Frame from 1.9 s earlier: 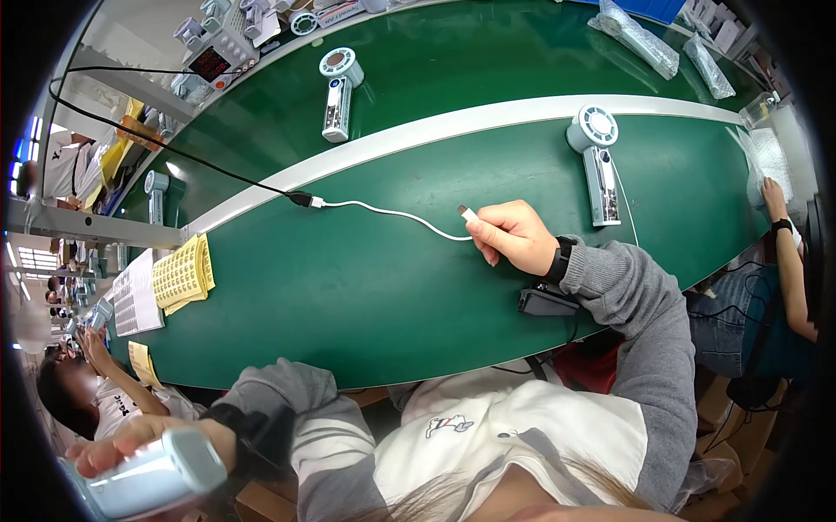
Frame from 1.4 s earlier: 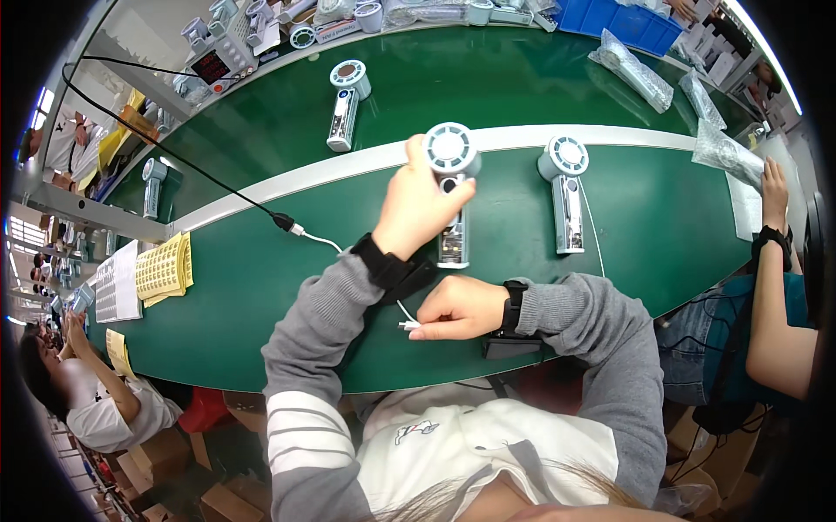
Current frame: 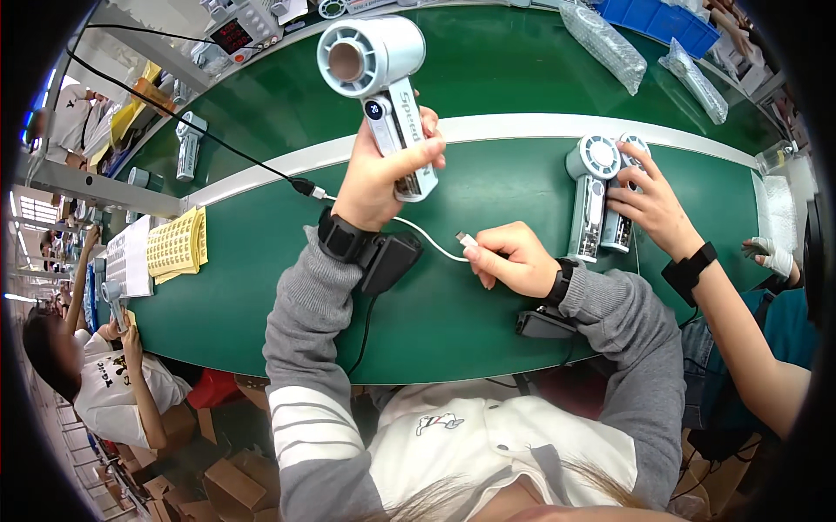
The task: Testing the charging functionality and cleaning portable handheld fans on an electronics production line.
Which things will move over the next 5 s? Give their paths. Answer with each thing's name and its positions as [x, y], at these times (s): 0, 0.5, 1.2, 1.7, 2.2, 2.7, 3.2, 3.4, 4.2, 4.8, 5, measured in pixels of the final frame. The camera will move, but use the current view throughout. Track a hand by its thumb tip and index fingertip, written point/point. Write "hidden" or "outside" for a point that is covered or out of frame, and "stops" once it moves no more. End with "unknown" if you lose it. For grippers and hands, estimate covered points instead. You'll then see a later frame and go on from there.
white USB charging cable: [408, 223] [423, 230] [376, 207] [378, 206] [370, 198] [411, 207] [410, 209] [410, 209] [356, 231] [375, 235] [372, 216]
light blue handheld fan: [387, 104] [405, 135] [418, 153] [420, 150] [410, 154] [121, 281] [124, 474] [136, 296] [600, 179] [591, 162] [591, 162]
light blue handheld fan: [188, 145] [188, 145] [188, 145] [188, 145] [188, 145] [188, 145] [188, 145] [188, 145] [188, 145] [317, 71] [346, 56]
left hand: [427, 132]/[422, 92] [433, 158]/[430, 133] [455, 171]/[451, 143] [463, 180]/[447, 139] [443, 159]/[430, 145] [91, 319]/[63, 215] [94, 475]/[61, 433] [122, 308]/[115, 225] [610, 159]/[595, 109] [331, 74]/[315, 94] [360, 66]/[365, 75]
right hand: [469, 255]/[485, 278] [475, 246]/[488, 271] [476, 248]/[485, 268] [485, 232]/[497, 261] [477, 229]/[491, 254] [474, 237]/[487, 263] [473, 240]/[486, 267] [472, 242]/[487, 268] [458, 326]/[485, 313] [448, 289]/[473, 290] [445, 258]/[463, 273]

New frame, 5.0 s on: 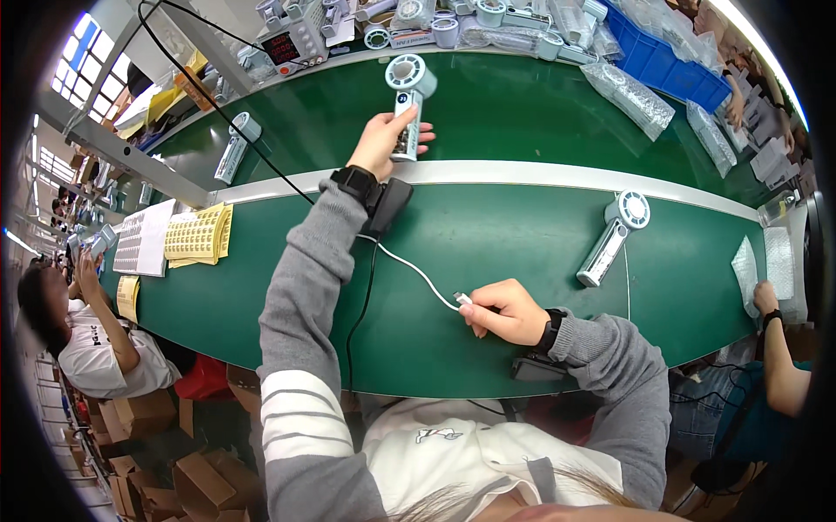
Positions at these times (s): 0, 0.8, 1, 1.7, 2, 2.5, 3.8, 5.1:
white USB charging cable: [402, 261] [398, 222] [400, 225] [409, 240] [407, 239] [421, 246] [426, 242] [400, 242]
light blue handheld fan: [408, 107] [461, 180] [462, 185] [462, 201] [462, 202] [390, 164] [104, 418] [619, 206]
left hand: [413, 108]/[415, 116] [489, 204]/[485, 172] [489, 203]/[489, 175] [489, 214]/[478, 171] [486, 205]/[483, 174] [408, 152]/[385, 128] [92, 455]/[43, 371] [402, 103]/[379, 88]
right hand: [464, 313]/[477, 328] [490, 275]/[496, 294] [490, 278]/[496, 295] [497, 272]/[505, 300] [496, 273]/[503, 300] [484, 292]/[495, 313] [478, 291]/[491, 313] [457, 294]/[478, 313]

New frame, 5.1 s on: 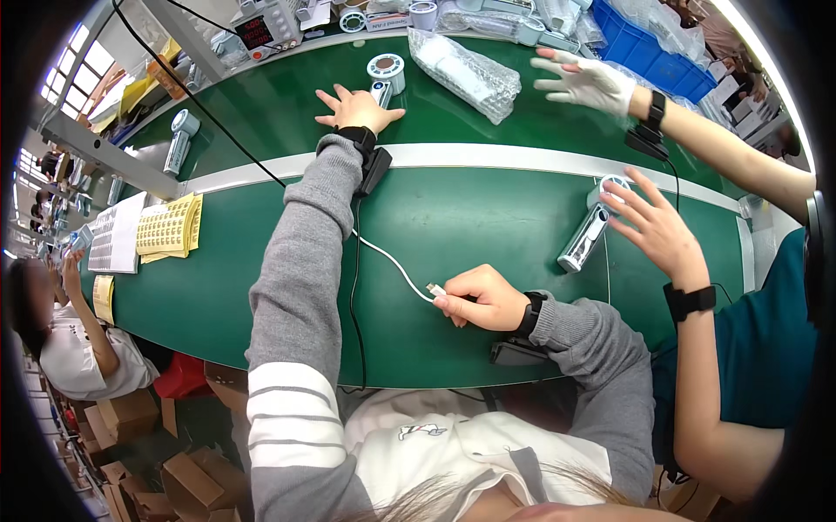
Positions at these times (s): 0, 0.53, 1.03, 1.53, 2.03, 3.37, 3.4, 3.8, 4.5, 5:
white USB charging cable: [385, 254] [409, 241] [411, 242] [387, 222] [364, 201] [396, 211] [395, 210] [394, 210] [329, 243] [366, 248]
light blue handheld fan: [383, 84] [427, 139] [424, 156] [423, 158] [422, 164] [48, 379] [163, 454] [105, 397] [599, 214] [585, 207]
left hand: [383, 104]/[361, 88] [429, 159]/[437, 142] [442, 187]/[435, 150] [434, 178]/[428, 151] [434, 177]/[433, 159] [60, 382]/[31, 312] unknown
right hand: [438, 302]/[457, 317] [455, 259]/[462, 282] [451, 260]/[458, 281] unknown

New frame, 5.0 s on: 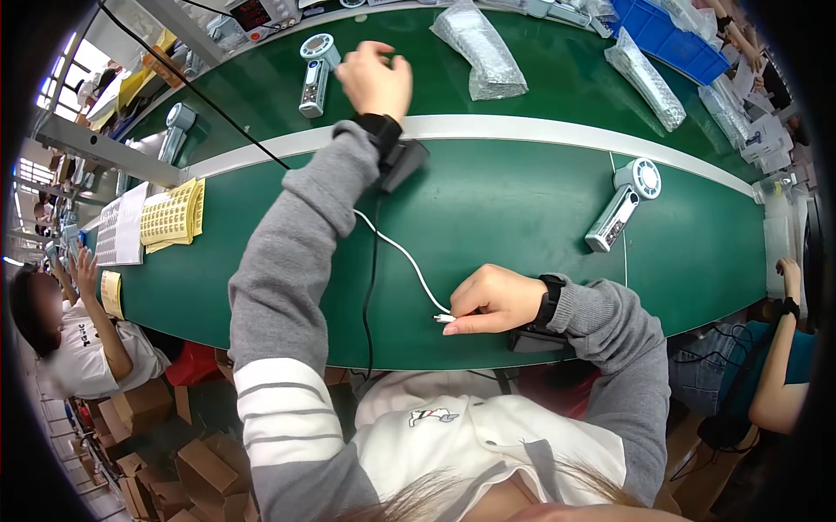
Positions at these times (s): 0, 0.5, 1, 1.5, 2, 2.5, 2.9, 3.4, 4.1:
white USB charging cable: [395, 244] [372, 233] [410, 223] [354, 180] [358, 181] [359, 172] [399, 191] [405, 195] [417, 282]
light blue handheld fan: [316, 76] [350, 51] [410, 121] [398, 140] [391, 146] [391, 147] [214, 152] [159, 454] [528, 165]
left hand: [399, 57]/[383, 55] [363, 56]/[357, 67] [438, 149]/[434, 111] [434, 170]/[430, 123] [437, 177]/[409, 119] [431, 156]/[419, 118] [293, 132]/[238, 84] [115, 480]/[78, 439] [536, 165]/[505, 74]
right hand: [452, 330]/[478, 320] [440, 300]/[461, 309] [449, 250]/[457, 270] [453, 234]/[454, 250] [469, 216]/[471, 248] [458, 227]/[465, 249] [462, 228]/[471, 254] [465, 228]/[476, 256] [436, 326]/[463, 319]

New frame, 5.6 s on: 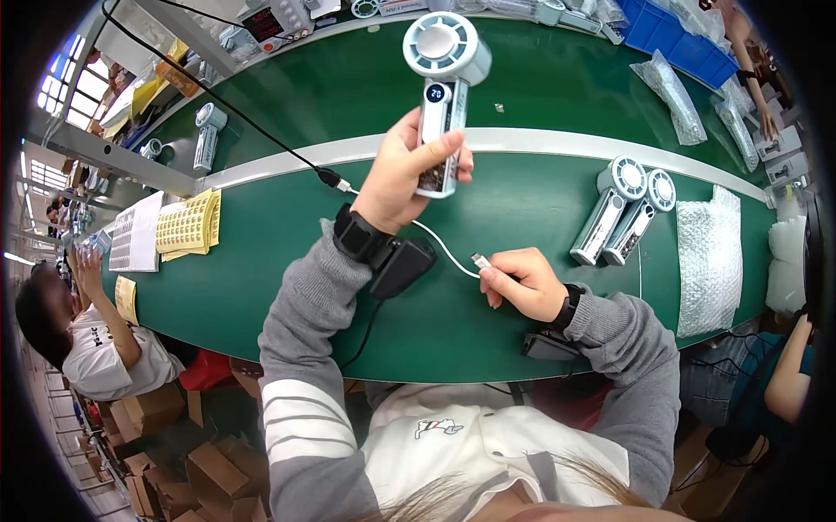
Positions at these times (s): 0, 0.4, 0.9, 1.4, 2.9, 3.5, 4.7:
white USB charging cable: [430, 232] [451, 247] [406, 208] [400, 187] [432, 213] [453, 297] [409, 237]
light blue handheld fan: [443, 104] [448, 136] [472, 164] [449, 162] [85, 332] [558, 176] [586, 196]
light blue handheld fan: [206, 137] [206, 137] [206, 137] [206, 137] [206, 137] [206, 137] [345, 86]
left hand: [451, 132]/[453, 114] [459, 161]/[461, 141] [478, 182]/[491, 166] [486, 195]/[462, 161] [72, 406]/[37, 297] [564, 187]/[546, 108] [360, 88]/[337, 88]
right hand: [483, 273]/[489, 293] [490, 267]/[496, 287] [493, 262]/[495, 280] [516, 237]/[513, 266] [488, 266]/[498, 284] [472, 331]/[500, 327] [466, 311]/[481, 314]

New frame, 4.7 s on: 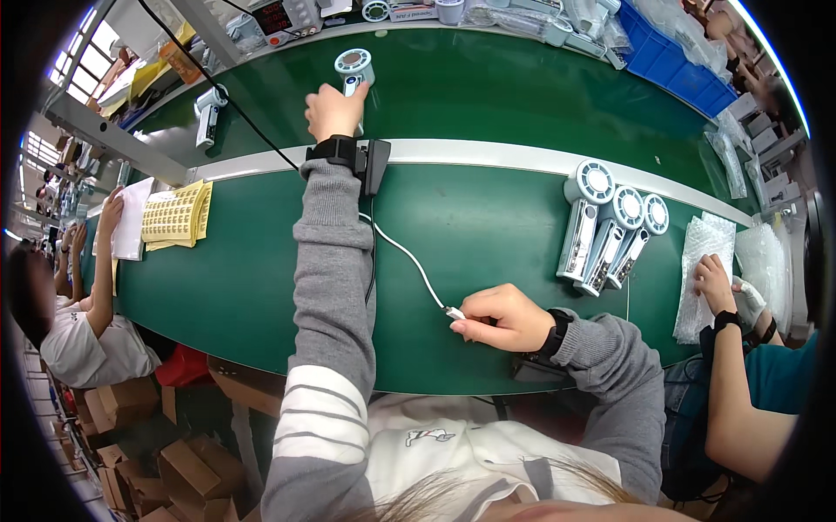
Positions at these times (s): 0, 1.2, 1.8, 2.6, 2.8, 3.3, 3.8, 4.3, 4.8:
white USB charging cable: [404, 249] [412, 201] [425, 193] [420, 192] [467, 225] [441, 212] [436, 210] [442, 297] [372, 242]
light blue handheld fan: [353, 86] [496, 157] [497, 165] [494, 161] [495, 164] [120, 320] [120, 451] [574, 229] [575, 225]
left hand: [362, 89]/[338, 87] [501, 177]/[510, 161] [513, 184]/[507, 159] [513, 190]/[505, 165] [508, 172]/[496, 156] [96, 407]/[66, 169] unknown
right hand: [459, 328]/[472, 331] [499, 258]/[493, 277] [520, 244]/[506, 264] [518, 241]/[504, 269] [513, 241]/[504, 267] [499, 246]/[492, 268] [500, 246]/[490, 266] [461, 339]/[468, 335] [448, 353]/[470, 345]

